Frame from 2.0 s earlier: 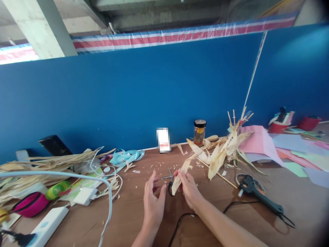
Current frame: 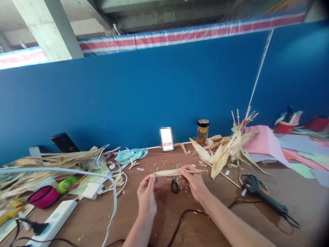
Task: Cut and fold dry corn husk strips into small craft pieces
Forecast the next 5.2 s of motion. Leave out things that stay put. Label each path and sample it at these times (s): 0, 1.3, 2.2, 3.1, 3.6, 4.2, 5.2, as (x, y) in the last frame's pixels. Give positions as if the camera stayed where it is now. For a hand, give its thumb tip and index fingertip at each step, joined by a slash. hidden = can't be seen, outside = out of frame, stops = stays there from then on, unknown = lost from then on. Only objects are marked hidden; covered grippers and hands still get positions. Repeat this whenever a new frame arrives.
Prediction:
long dry corn husk strip: (174, 172) (156, 204) (157, 190) (153, 191) (149, 198) stops
black-handled scissors: (175, 183) (175, 183) (186, 163) (170, 169) (167, 173) (168, 174) (167, 180)
left hand: (154, 176)/(153, 175) (163, 180)/(165, 181) (164, 168)/(164, 167) (163, 172)/(163, 173) (161, 171)/(160, 175) (158, 169)/(158, 174) (162, 175)/(158, 172)
right hand: (181, 170)/(182, 171) (188, 175)/(184, 175) (182, 171)/(179, 165) (177, 176)/(175, 175) (174, 182)/(174, 176) (172, 188)/(170, 176) (172, 193)/(168, 187)

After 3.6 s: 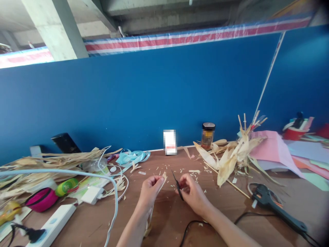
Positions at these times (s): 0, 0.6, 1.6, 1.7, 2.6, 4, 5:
long dry corn husk strip: (152, 207) (151, 208) (153, 207) (152, 207) (150, 209) (150, 210) (179, 188)
black-handled scissors: (178, 186) (180, 189) (177, 194) (177, 194) (177, 194) (178, 194) (184, 185)
left hand: (165, 178)/(164, 182) (162, 175)/(161, 181) (166, 181)/(162, 178) (166, 181)/(162, 178) (166, 181)/(160, 176) (166, 181)/(160, 176) (160, 176)/(159, 173)
right hand: (178, 189)/(179, 183) (177, 196)/(174, 183) (176, 202)/(172, 195) (177, 202)/(172, 195) (177, 202)/(172, 196) (176, 200)/(174, 199) (186, 189)/(184, 186)

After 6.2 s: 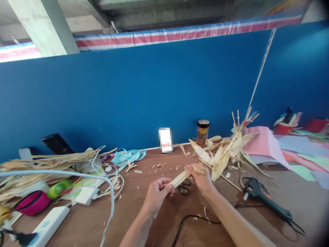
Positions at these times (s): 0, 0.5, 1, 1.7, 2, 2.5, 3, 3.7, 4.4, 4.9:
long dry corn husk strip: (184, 176) (183, 172) (182, 172) (182, 173) (182, 175) (189, 167) (199, 162) (192, 173) (193, 172) (190, 177)
left hand: (173, 184)/(173, 182) (168, 180)/(167, 179) (171, 182)/(170, 179) (173, 184)/(174, 187) (168, 180)/(170, 177) (162, 180)/(166, 178) (161, 180)/(163, 177) (172, 187)/(177, 185) (174, 188)/(179, 187) (175, 186)/(175, 179)
right hand: (188, 166)/(187, 170) (201, 159)/(190, 161) (178, 175)/(176, 178) (178, 176)/(178, 181) (179, 174)/(180, 179) (189, 166)/(188, 170) (199, 159)/(199, 162) (193, 170)/(191, 170) (194, 172)/(193, 171) (180, 177)/(179, 179)

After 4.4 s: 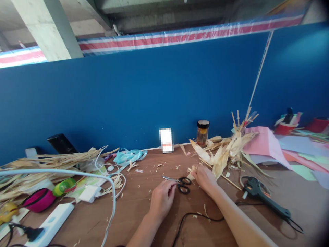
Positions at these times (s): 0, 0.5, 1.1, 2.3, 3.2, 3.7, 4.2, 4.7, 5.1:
long dry corn husk strip: (193, 172) (190, 175) (164, 169) (168, 170) (165, 170) (165, 170) (165, 171) (168, 174) (175, 178)
short corn husk piece: hidden hidden (191, 172) (172, 183) (171, 182) (170, 181) (170, 182) (171, 189) (173, 195)
left hand: (174, 186)/(179, 185) (175, 185)/(176, 178) (167, 178)/(168, 179) (172, 181)/(173, 183) (169, 179)/(170, 183) (170, 179)/(171, 183) (168, 178)/(169, 181) (171, 180)/(169, 185) (177, 185)/(173, 189)
right hand: (194, 172)/(193, 170) (180, 176)/(179, 178) (194, 172)/(195, 174) (174, 181)/(175, 183) (174, 180)/(173, 182) (172, 184)/(174, 184) (172, 186)/(174, 186) (172, 185)/(172, 183) (174, 182)/(175, 185)

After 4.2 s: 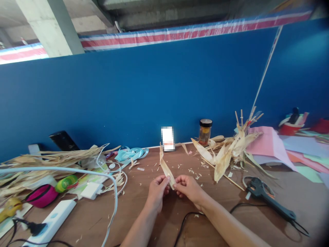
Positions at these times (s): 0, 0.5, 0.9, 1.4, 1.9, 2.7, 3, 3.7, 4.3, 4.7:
long dry corn husk strip: (167, 169) (170, 173) (177, 177) (179, 177) (179, 177) (169, 170) (162, 169) (164, 170) (168, 172) (168, 172)
black-handled scissors: hidden hidden hidden hidden hidden (181, 180) (185, 176) (180, 189) stops
short corn husk piece: (172, 181) (173, 188) (175, 194) (173, 192) (173, 192) (165, 186) (159, 182) (160, 184) (162, 188) (162, 188)
left hand: (170, 177)/(171, 179) (173, 179)/(171, 184) (179, 184)/(175, 188) (179, 183)/(175, 187) (178, 182)/(174, 186) (167, 177)/(165, 181) (162, 174)/(160, 177) (163, 175)/(163, 178) (166, 179)/(166, 182) (167, 179)/(166, 182)
right hand: (174, 185)/(176, 185) (174, 184)/(174, 182) (176, 181)/(177, 184) (178, 181)/(178, 183) (177, 181)/(176, 184) (188, 181)/(183, 176) (187, 175)/(182, 170) (179, 196)/(174, 190) stops

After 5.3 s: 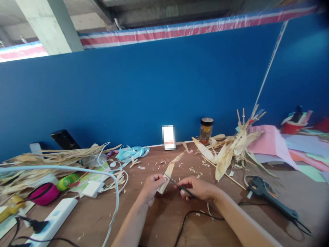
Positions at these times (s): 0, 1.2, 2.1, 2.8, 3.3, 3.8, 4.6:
black-handled scissors: (180, 187) (181, 187) (186, 174) (189, 172) (193, 164) (189, 173) (194, 172)
left hand: (167, 177)/(167, 180) (167, 178)/(166, 181) (165, 175)/(165, 175) (159, 171)/(157, 170) (153, 170)/(151, 167) (161, 175)/(162, 174) (172, 185)/(168, 175)
right hand: (181, 193)/(175, 189) (181, 193)/(176, 190) (190, 180)/(190, 175) (192, 176)/(193, 171) (194, 172)/(196, 166) (192, 178)/(193, 175) (177, 180)/(175, 178)

